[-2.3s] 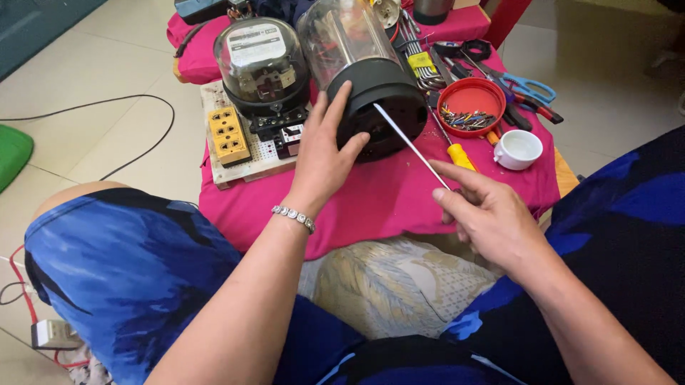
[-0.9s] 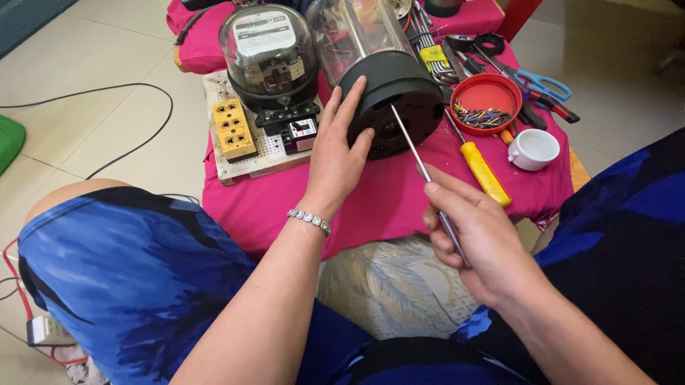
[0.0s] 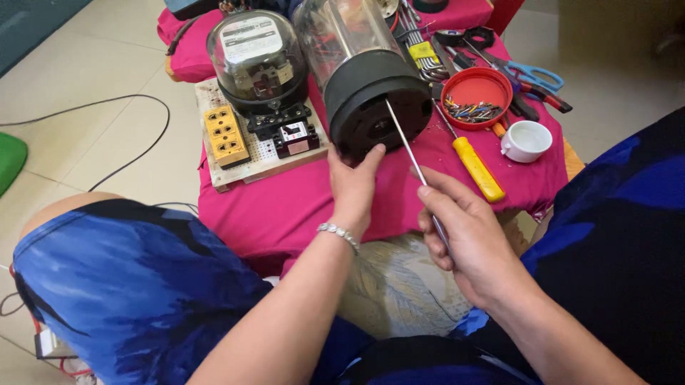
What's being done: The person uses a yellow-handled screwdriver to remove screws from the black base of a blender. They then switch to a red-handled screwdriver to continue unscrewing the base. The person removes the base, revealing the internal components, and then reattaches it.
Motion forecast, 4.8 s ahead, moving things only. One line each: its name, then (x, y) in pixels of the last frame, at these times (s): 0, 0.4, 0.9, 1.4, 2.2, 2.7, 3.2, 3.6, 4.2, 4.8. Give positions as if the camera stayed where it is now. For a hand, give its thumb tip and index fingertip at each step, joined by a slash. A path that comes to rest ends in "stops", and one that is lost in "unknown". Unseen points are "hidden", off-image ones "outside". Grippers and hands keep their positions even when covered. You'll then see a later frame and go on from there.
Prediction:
blender jug with black base: (360, 73) (363, 67) (364, 63) (369, 54) (371, 54) (372, 56) (374, 58) (372, 59) stops
red-handled screwdriver: (422, 182) (427, 182) (432, 168) (438, 116) (426, 101) (437, 96) (437, 106) (422, 98) (433, 110) (447, 133)
left hand: (379, 150)/(341, 141) (383, 133)/(340, 139) (370, 117)/(334, 134) (372, 90)/(324, 86) (375, 91)/(325, 87) (375, 96)/(326, 91) (377, 102)/(331, 94) (376, 102)/(331, 93) (385, 109)/(333, 97) (382, 116)/(331, 104)
right hand: (428, 193)/(413, 172) (436, 196)/(419, 179) (442, 183)/(423, 153) (459, 115)/(428, 88) (442, 86)/(410, 77) (458, 87)/(438, 84) (443, 92)/(436, 103) (427, 103)/(411, 87) (433, 112)/(429, 91) (454, 132)/(434, 121)

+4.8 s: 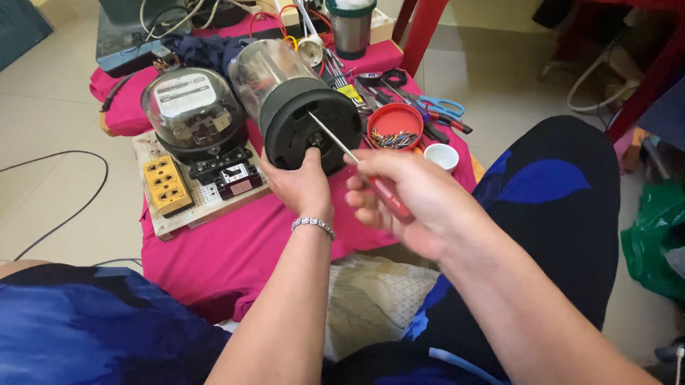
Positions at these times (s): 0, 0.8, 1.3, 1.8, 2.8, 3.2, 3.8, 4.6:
red-handled screwdriver: (360, 165) (343, 176) (350, 182) (354, 181) (358, 175) (363, 175) (360, 179) (362, 173)
right hand: (363, 164)/(349, 155) (356, 176)/(334, 171) (346, 184)/(338, 173) (362, 186)/(337, 170) (354, 189)/(351, 163) (361, 193)/(344, 161) (365, 197)/(352, 160) (376, 173)/(357, 161)

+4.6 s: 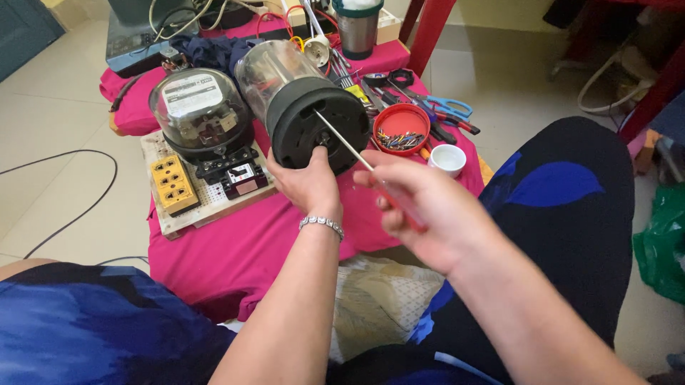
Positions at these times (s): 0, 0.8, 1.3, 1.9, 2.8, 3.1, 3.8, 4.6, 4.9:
red-handled screwdriver: (370, 170) (363, 178) (357, 185) (355, 198) (364, 215) (356, 220) (354, 231) (363, 222) (362, 218)
left hand: (318, 152)/(276, 147) (317, 152)/(274, 145) (317, 149)/(269, 145) (318, 158)/(271, 153) (307, 195)/(299, 194) (303, 175)/(309, 168) (313, 149)/(318, 153) (311, 154)/(315, 156) (311, 155)/(315, 156)
right hand: (385, 171)/(365, 158) (369, 170)/(348, 177) (352, 180)/(342, 173) (348, 183)/(342, 189) (345, 199)/(344, 209) (341, 201)/(345, 210) (342, 201)/(350, 208) (364, 222)/(356, 219) (363, 222)/(359, 224)

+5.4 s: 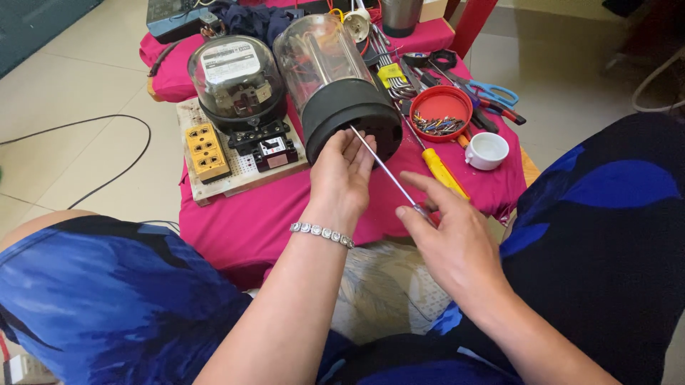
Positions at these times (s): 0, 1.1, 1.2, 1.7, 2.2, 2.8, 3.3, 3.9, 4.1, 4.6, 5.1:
red-handled screwdriver: (410, 200) (421, 191) (439, 184) (477, 152) (504, 142) (485, 144) (475, 157) (464, 152) (460, 148) (446, 130) (457, 159)
left hand: (343, 130)/(349, 132) (337, 137)/(345, 136) (342, 147)/(345, 148) (406, 181)/(405, 176) (434, 150)/(430, 150) (429, 144)/(426, 135) (378, 169)/(377, 160) (394, 193)/(396, 186) stops
right hand: (402, 215)/(401, 178) (420, 205)/(411, 177) (445, 200)/(433, 175) (487, 164)/(475, 160) (514, 149)/(496, 145) (493, 151)/(479, 146) (479, 159)/(471, 152) (463, 143)/(454, 140) (461, 144)/(453, 138) (448, 126)/(441, 119) (447, 172)/(455, 155)

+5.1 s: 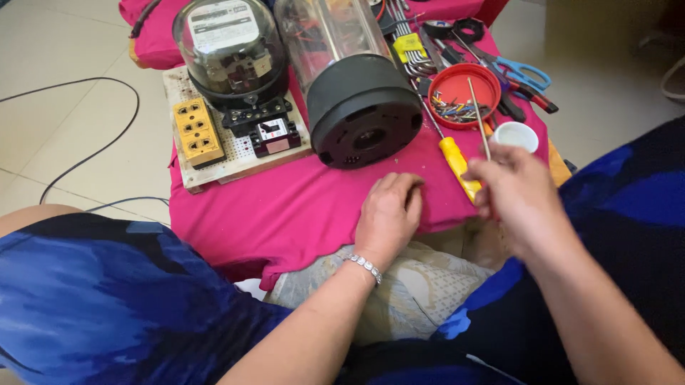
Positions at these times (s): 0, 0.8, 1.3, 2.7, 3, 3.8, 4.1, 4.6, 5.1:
blender jug with black base: (348, 77) (348, 77) (348, 77) (364, 54) (367, 57) (362, 65) (361, 63) (358, 65) (363, 69)
red-handled screwdriver: (488, 154) (454, 204) (462, 200) (472, 139) (475, 138) (476, 147) (492, 154) (477, 171) (474, 179)
left hand: (415, 194)/(418, 184) (386, 160)/(388, 150) (366, 138)/(375, 54) (365, 85)/(328, 20) (364, 89)/(329, 24) (367, 105)/(341, 40) (370, 109)/(343, 45) (370, 120)/(345, 53) (373, 129)/(349, 65)
right hand: (477, 170)/(484, 149) (455, 218)/(450, 197) (465, 217)/(454, 194) (477, 154)/(456, 131) (480, 145)/(453, 130) (473, 161)/(458, 138) (517, 157)/(491, 153) (505, 166)/(472, 167) (483, 177)/(449, 172)

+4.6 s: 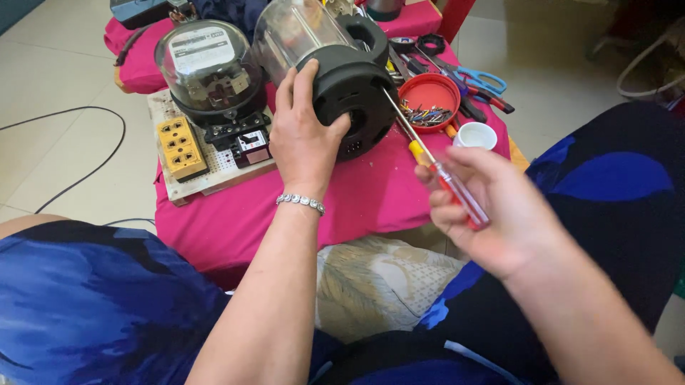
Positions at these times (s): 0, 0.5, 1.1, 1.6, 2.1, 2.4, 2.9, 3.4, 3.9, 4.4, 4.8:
red-handled screwdriver: (433, 160) (432, 168) (436, 175) (428, 179) (435, 179) (432, 179) (436, 176) (432, 181) (433, 180) (438, 180) (433, 182)
left hand: (340, 123)/(312, 63) (343, 132)/(316, 74) (344, 141)/(320, 82) (348, 140)/(324, 78) (366, 133)/(357, 118) (413, 140)/(414, 152) (417, 132)/(416, 140) (409, 134)/(420, 133) (406, 126)/(421, 125) (401, 120)/(410, 122) (394, 118)/(406, 112)
right hand: (455, 153)/(429, 157) (438, 164)/(412, 164) (448, 174)/(420, 164) (447, 180)/(414, 168) (431, 193)/(435, 168) (425, 192)/(427, 169) (435, 185)/(434, 193) (448, 183)/(414, 188) (436, 186)/(424, 185) (434, 195)/(433, 178) (428, 193)/(422, 181)

